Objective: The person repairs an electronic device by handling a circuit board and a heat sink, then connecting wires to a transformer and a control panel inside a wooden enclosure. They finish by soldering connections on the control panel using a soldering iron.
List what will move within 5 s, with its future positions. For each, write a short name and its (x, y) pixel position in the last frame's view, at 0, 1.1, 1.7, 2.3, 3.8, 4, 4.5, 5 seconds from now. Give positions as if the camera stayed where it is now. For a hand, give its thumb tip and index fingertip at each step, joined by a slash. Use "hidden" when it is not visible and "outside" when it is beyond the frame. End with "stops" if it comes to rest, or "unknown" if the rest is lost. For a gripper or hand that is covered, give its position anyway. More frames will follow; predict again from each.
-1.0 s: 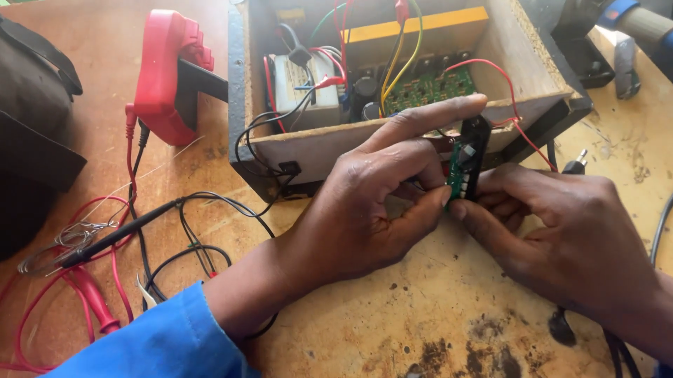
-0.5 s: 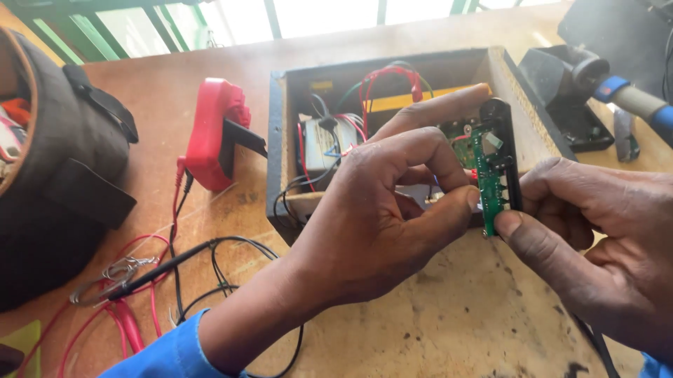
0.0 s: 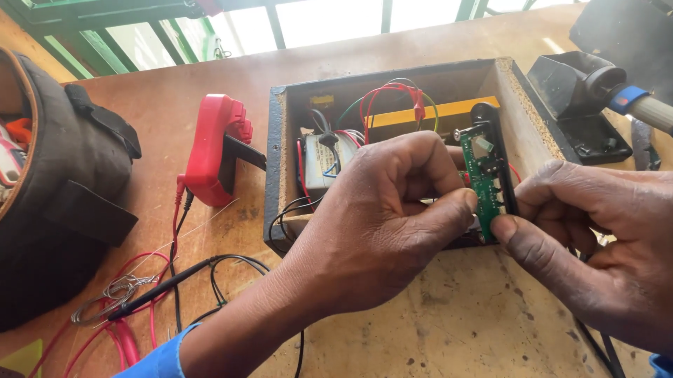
black control panel with green circuit board: (487, 175) (491, 177) (492, 179) (489, 181) (487, 199) (484, 201) (479, 207) (479, 203)
blue and grey soldering iron: (647, 107) (647, 107) (647, 107) (647, 107) (647, 107) (647, 107) outside hidden
left hand: (469, 202)/(436, 212) (475, 190)/(443, 203) (471, 187)/(439, 201) (469, 185)/(448, 193) (456, 196)/(444, 208) (455, 197)/(445, 211) (451, 205)/(440, 215) (449, 198)/(440, 208)
right hand: (493, 220)/(515, 237) (497, 229)/(513, 236) (495, 224)/(502, 223) (495, 233)/(508, 232) (668, 210)/(635, 171) outside/(657, 134) outside/(661, 62) outside/(642, 86)

